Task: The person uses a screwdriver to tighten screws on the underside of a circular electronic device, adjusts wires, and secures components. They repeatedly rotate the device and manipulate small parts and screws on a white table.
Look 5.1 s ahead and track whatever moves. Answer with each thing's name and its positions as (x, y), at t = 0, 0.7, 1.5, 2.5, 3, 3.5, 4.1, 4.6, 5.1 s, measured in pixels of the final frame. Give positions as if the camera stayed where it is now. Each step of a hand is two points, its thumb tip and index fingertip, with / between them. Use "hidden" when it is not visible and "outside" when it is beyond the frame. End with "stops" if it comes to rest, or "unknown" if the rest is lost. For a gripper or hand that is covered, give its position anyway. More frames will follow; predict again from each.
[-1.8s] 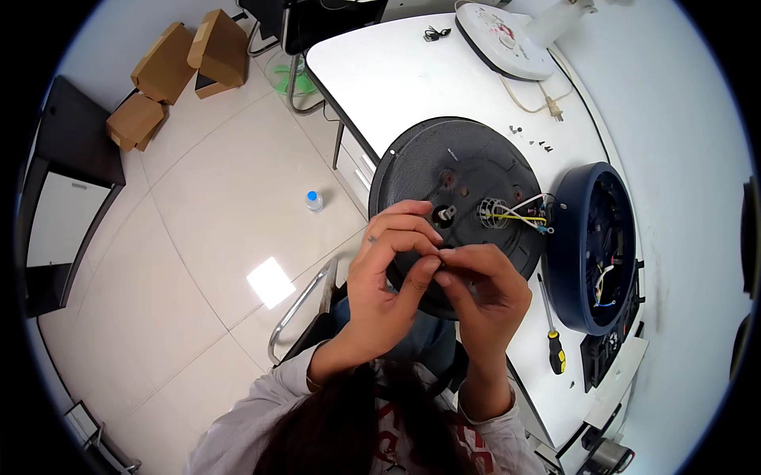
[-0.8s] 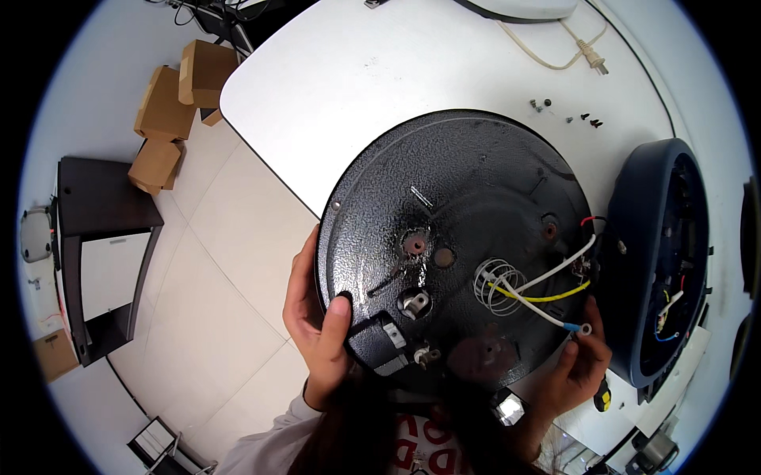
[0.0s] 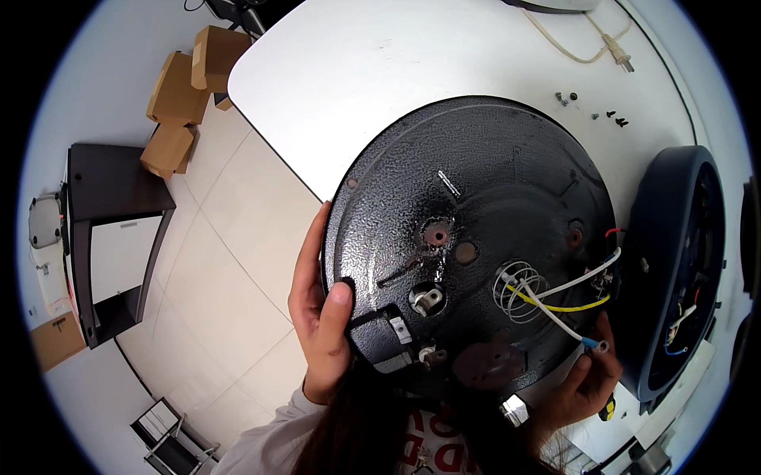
round black appliance body: (471, 247) (471, 256) (478, 250) (470, 246) (472, 248) (466, 238) (464, 234) stops
small dark screw: hidden hidden hidden hidden hidden hidden (430, 408) (430, 390) (419, 397)
left hand: (345, 282)/(325, 211) (350, 259)/(336, 192) (370, 280)/(378, 252) (361, 258)/(374, 245) (348, 264)/(363, 252) (349, 285)/(364, 266) (397, 293)/(395, 265) (396, 311)/(390, 280) (401, 324)/(400, 295)
right hand: (586, 356)/(594, 345) (582, 351)/(588, 344) (573, 365)/(582, 363) (484, 391)/(483, 389) (477, 393)/(474, 392) (499, 393)/(517, 400) (431, 412)/(438, 402) (426, 395)/(436, 382) (419, 402)/(429, 390)

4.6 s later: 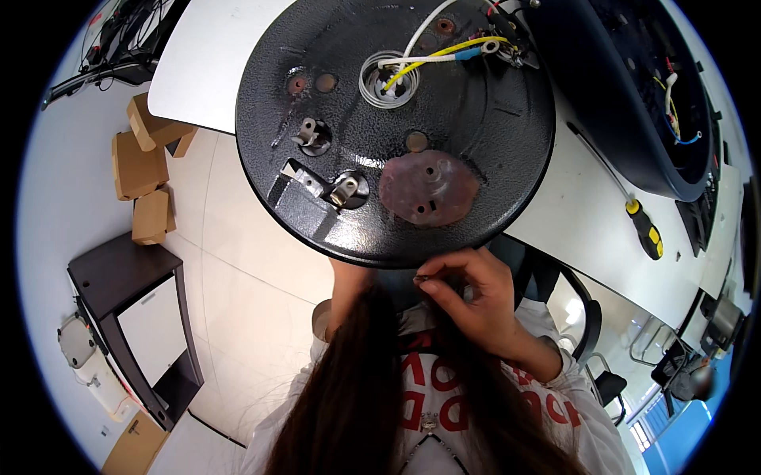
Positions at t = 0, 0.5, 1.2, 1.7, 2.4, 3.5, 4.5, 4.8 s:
small dark screw: (421, 279) (409, 289) (407, 287) (409, 288) (418, 287) (432, 295) (444, 169) (435, 168)
left hand: (371, 223)/(354, 198) (382, 234)/(366, 206) (382, 237)/(367, 208) (384, 240)/(371, 210) (389, 237)/(376, 207) (397, 232)/(386, 202) (423, 207)/(400, 168) (425, 211)/(403, 174)
right hand: (421, 287)/(423, 267) (413, 297)/(414, 275) (410, 295)/(410, 274) (411, 297)/(413, 276) (417, 295)/(419, 274) (436, 299)/(434, 281) (470, 175)/(459, 158) (463, 175)/(454, 159)

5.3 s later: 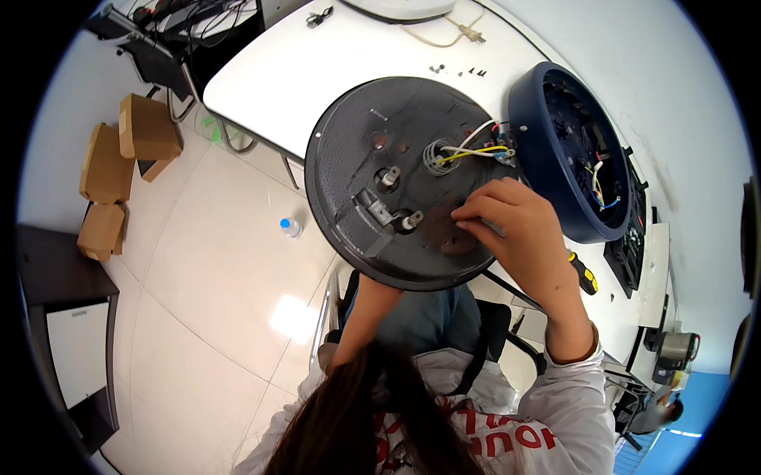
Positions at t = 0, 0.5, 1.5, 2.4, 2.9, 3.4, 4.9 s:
white wire with blue ring terminal: (476, 152) (476, 152) (441, 193) (448, 202) (441, 191) (439, 184) (447, 186)
left hand: (414, 257)/(400, 224) (262, 218)/(264, 209) (425, 207)/(436, 196) (433, 204)/(444, 189) (435, 201)/(440, 187) (427, 194)/(437, 185) (439, 246)/(446, 208)

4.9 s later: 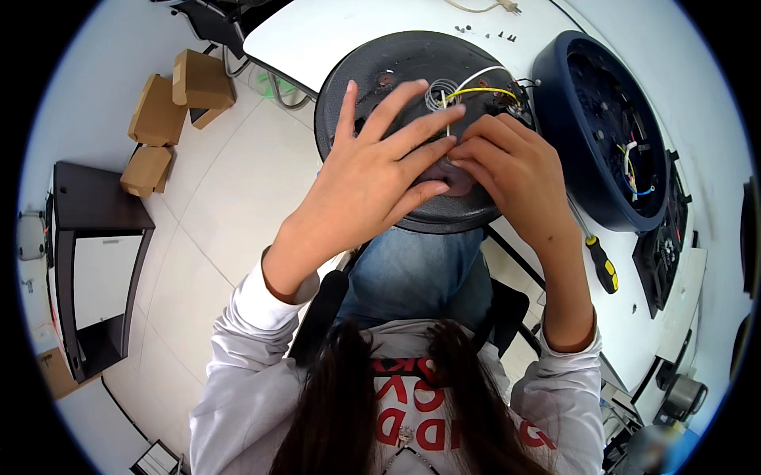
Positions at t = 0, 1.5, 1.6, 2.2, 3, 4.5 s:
black and yellow screwdriver: (591, 241) (591, 241) (591, 241) (592, 245) (603, 211) (531, 117)
left hand: (435, 184)/(446, 147) (430, 169)/(445, 148) (429, 169)/(444, 148) (427, 170)/(443, 152) (434, 175)/(450, 150) (435, 169)/(452, 151)
right hand: (467, 164)/(469, 155) (475, 176)/(484, 156) (483, 179)/(491, 156) (608, 276)/(618, 263) (645, 247)/(644, 221) (648, 115)/(598, 60)

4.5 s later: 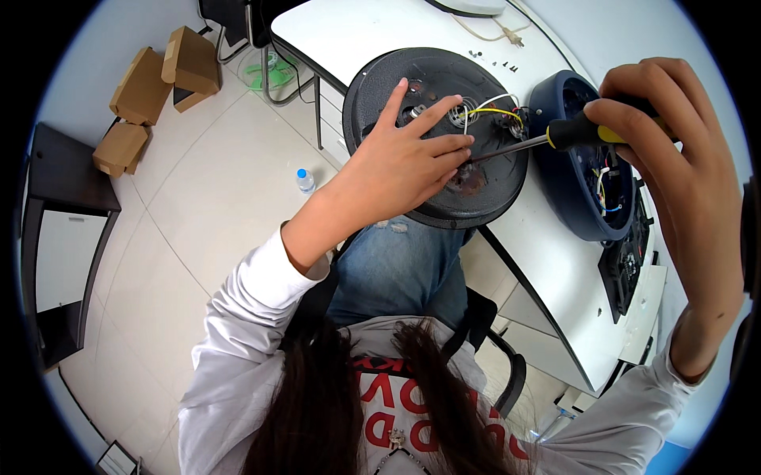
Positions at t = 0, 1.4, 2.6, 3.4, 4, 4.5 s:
black and yellow screwdriver: (554, 135) (537, 116) (574, 102) (603, 100) (610, 131) (633, 120)
left hand: (446, 170)/(462, 156) (434, 168)/(449, 155) (594, 155)/(566, 108) (582, 120)/(572, 60) (358, 76)/(336, 52) (351, 148)/(360, 149)
right hand: (631, 143)/(607, 106) (614, 61)/(606, 51) (606, 88)/(624, 77) (587, 87)/(622, 65) (604, 100)/(616, 44) (604, 31)/outside

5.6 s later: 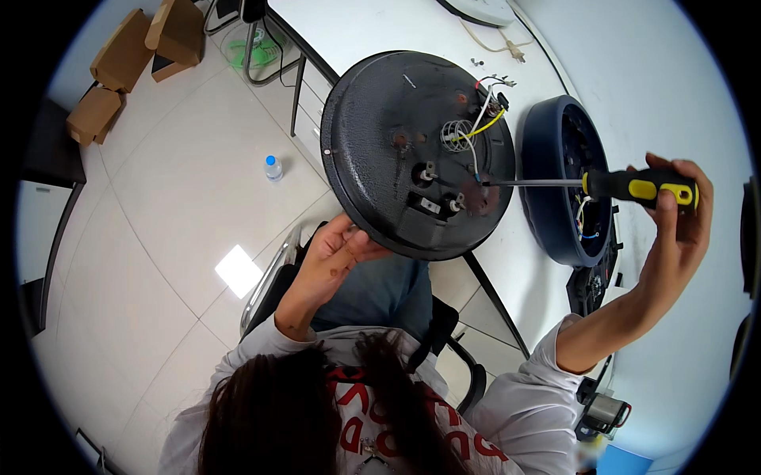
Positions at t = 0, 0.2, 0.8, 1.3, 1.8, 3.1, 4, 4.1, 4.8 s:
black and yellow screwdriver: (590, 183) (590, 186) (587, 198) (587, 192) (600, 183) (597, 185) (644, 174) (643, 168) (655, 183)
small dark screw: (485, 183) (479, 178) (480, 163) (516, 158) (545, 152) (543, 159) hidden hidden hidden
left hand: (360, 232)/(383, 215) (363, 235)/(383, 218) (351, 239)/(376, 226) (349, 240)/(370, 226) (351, 246)/(372, 234) (343, 246)/(364, 229) unknown
right hand: (659, 186)/(673, 158) (665, 182)/(679, 156) (658, 223)/(690, 187) (637, 197)/(674, 192) (667, 228)/(683, 175) (646, 213)/(674, 179) (622, 163)/(679, 158) (617, 161)/(676, 156) (647, 172)/(687, 161)

